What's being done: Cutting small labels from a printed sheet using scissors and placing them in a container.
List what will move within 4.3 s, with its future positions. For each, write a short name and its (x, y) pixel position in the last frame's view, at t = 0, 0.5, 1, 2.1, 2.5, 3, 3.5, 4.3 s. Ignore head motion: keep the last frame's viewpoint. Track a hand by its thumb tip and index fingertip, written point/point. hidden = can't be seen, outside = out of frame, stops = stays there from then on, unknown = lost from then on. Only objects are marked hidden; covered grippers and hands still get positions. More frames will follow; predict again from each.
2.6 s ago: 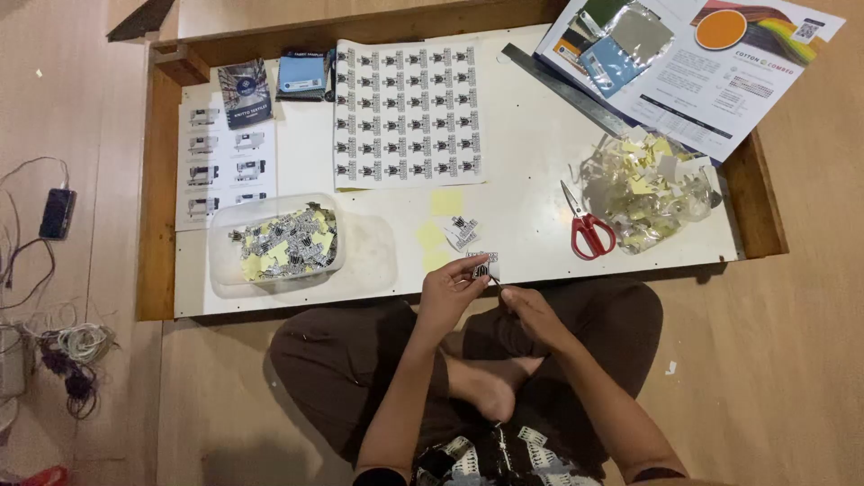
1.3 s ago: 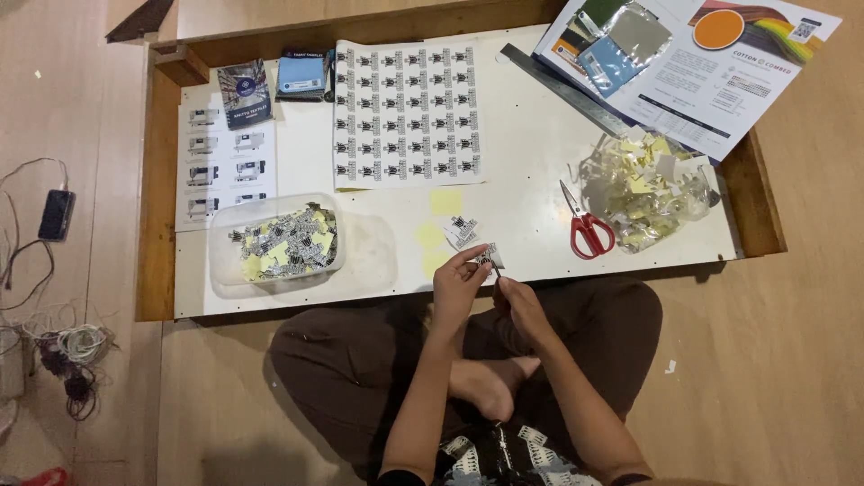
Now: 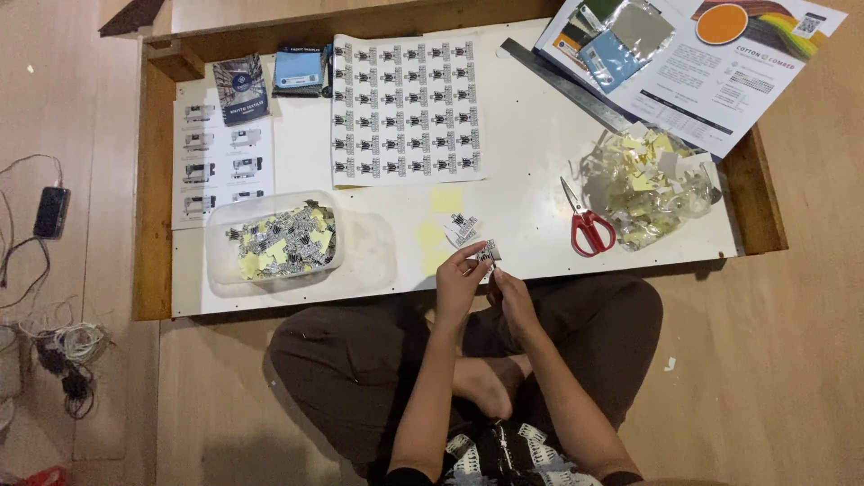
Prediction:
small black thread snips: (493, 271) (496, 277) (497, 271) (503, 278) (495, 300) (492, 292) (494, 298) (501, 296)
small printed label: (486, 254) (488, 261) (482, 264) (463, 272) (483, 276) (479, 272) (483, 273) (491, 276)
left hand: (491, 261)/(483, 240) (493, 268)/(483, 244) (483, 260)/(478, 249) (453, 270)/(451, 257) (477, 276)/(468, 261) (475, 271)/(468, 262) (477, 271)/(470, 262) (486, 274)/(480, 268)
right hand: (497, 268)/(493, 293) (500, 269)/(496, 293) (503, 271)/(489, 284) (510, 286)/(487, 291) (498, 284)/(486, 308) stops

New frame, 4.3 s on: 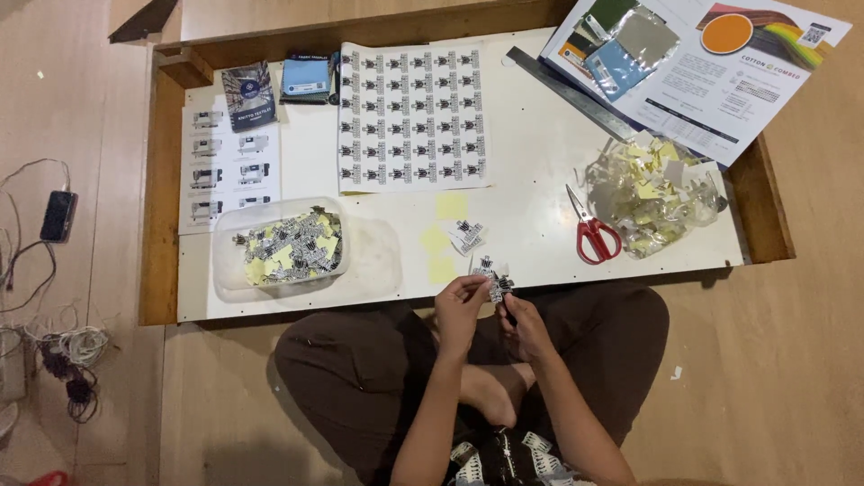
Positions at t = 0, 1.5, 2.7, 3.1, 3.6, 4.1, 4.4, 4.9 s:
small black thread snips: (506, 305) (524, 258) (687, 163) (598, 229) (506, 285) (507, 280) (493, 294) (492, 298)
small printed label: (497, 285) (469, 254) (423, 255) (442, 269) (477, 288) (480, 295) stops
left hand: (492, 283)/(486, 277) (460, 257)/(457, 251) (414, 257)/(408, 253) (435, 263)/(434, 255) (479, 283)/(471, 273) (481, 293)/(474, 287) stops
right hand: (507, 292)/(503, 317) (527, 261)/(521, 280) (672, 176)/(684, 181) (584, 223)/(585, 228) (481, 286)/(484, 284) (502, 285)/(496, 301) (494, 291)/(494, 320) (495, 295)/(493, 326)

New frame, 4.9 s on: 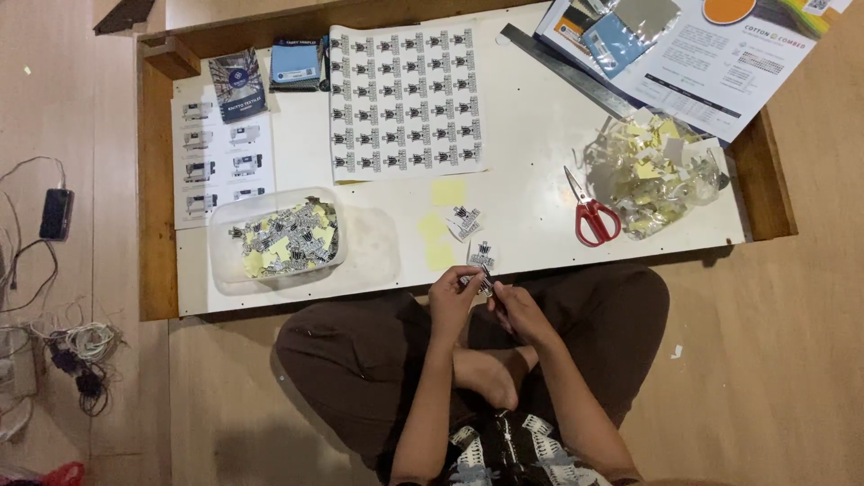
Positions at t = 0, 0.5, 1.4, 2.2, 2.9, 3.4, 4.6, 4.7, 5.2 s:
small black thread snips: (491, 283) (498, 284) (499, 286) (498, 284) (501, 286) (500, 285) (505, 264) (508, 259) (516, 248)
small printed label: (481, 282) (486, 281) (487, 279) (486, 278) (486, 278) (479, 267) (491, 259) (494, 253) (480, 242)
left hand: (482, 276)/(478, 270) (488, 275)/(482, 270) (492, 273)/(486, 270) (492, 272)/(487, 269) (494, 272)/(489, 267) (490, 267)/(484, 257) (496, 253)/(490, 251) (500, 243)/(495, 242) (492, 237)/(487, 231)
right hand: (495, 281)/(494, 311) (502, 280)/(493, 312) (506, 279)/(494, 312) (506, 278)/(498, 307) (509, 280)/(505, 308) (506, 281)/(506, 313) (510, 259)/(506, 291) (512, 253)/(505, 283) (520, 243)/(513, 272)

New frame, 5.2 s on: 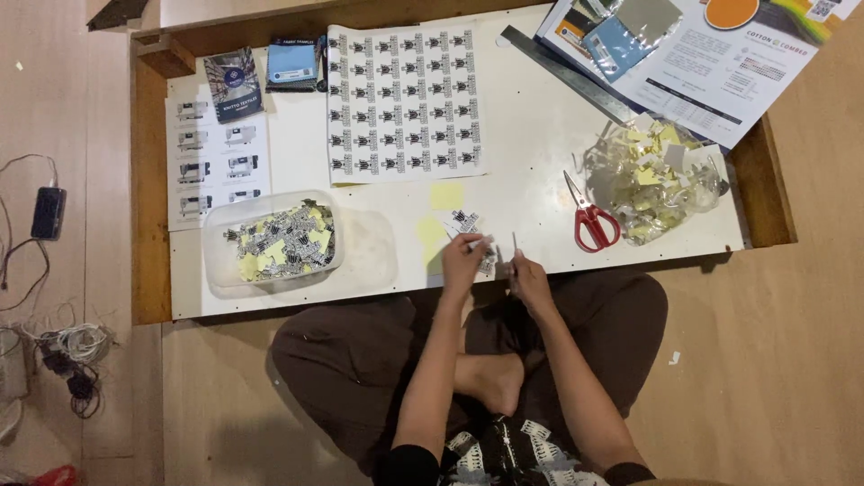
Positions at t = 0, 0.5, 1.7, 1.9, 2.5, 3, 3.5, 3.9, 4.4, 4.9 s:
small black thread snips: (514, 252) (547, 230) (680, 180) (702, 158) (639, 243) (507, 277) (522, 271) (513, 279) (527, 269) (539, 269)
small printed label: (478, 246) (300, 252) hidden hidden hidden hidden hidden hidden hidden hidden
small printed label: hidden (438, 262) hidden hidden hidden (471, 273) (483, 263) (486, 287) (490, 280) (493, 278)
left hand: (491, 242)/(485, 235) (313, 244)/(288, 241) (483, 265)/(464, 259) (474, 259)/(464, 264) (476, 259)/(465, 264) (473, 273)/(474, 275) (475, 267)/(474, 262) (482, 290)/(479, 284) (481, 282)/(470, 281) (488, 280)/(478, 279)
right hand: (518, 248)/(511, 276) (527, 244)/(541, 239) (657, 170)/(667, 184) (681, 167)/(688, 170) (627, 227)/(636, 231) (488, 278)/(493, 268) (500, 271)/(510, 275) (488, 283)/(502, 284) (500, 273)/(521, 282) (504, 280)/(528, 286)

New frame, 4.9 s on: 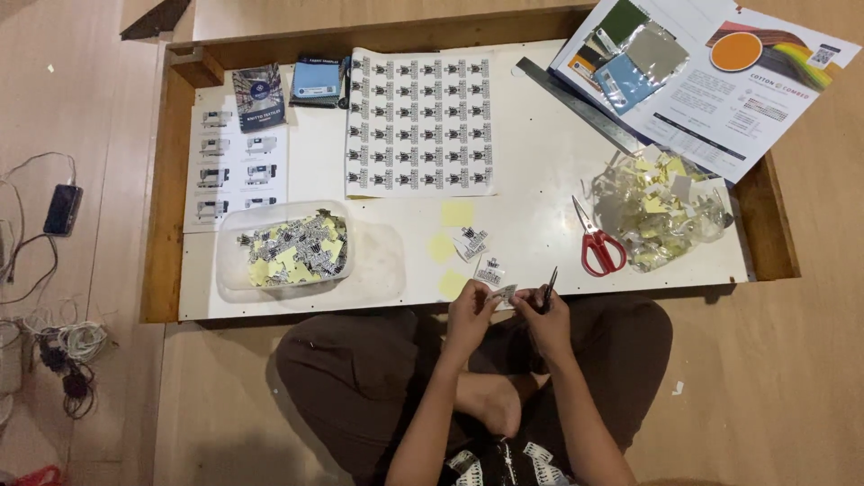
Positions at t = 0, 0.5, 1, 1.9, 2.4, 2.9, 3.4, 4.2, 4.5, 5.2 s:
small black thread snips: (548, 290) (561, 284) (552, 286) (547, 278) (535, 287) (496, 311) (504, 310) (512, 298) (498, 316) (505, 298)
small printed label: (502, 297) (499, 292) (500, 290) (502, 288) (478, 290) (470, 294) (479, 293) (484, 287) (475, 288) (484, 287)
left hand: (497, 299)/(488, 297) (502, 299)/(487, 289) (498, 292)/(492, 284) (494, 297)/(481, 293) (477, 299)/(472, 281) (475, 297)/(467, 279) (488, 299)/(475, 287) (489, 297)/(478, 284) (485, 290)/(474, 282) (491, 293)/(482, 281)
right hand: (512, 299)/(537, 307) (518, 292)/(547, 302) (509, 299)/(539, 305) (511, 289)/(537, 297) (525, 288)/(525, 314) (503, 309)/(496, 333) (507, 306)/(501, 332) (515, 301)/(510, 322) (500, 319)/(495, 340) (510, 298)/(507, 324)

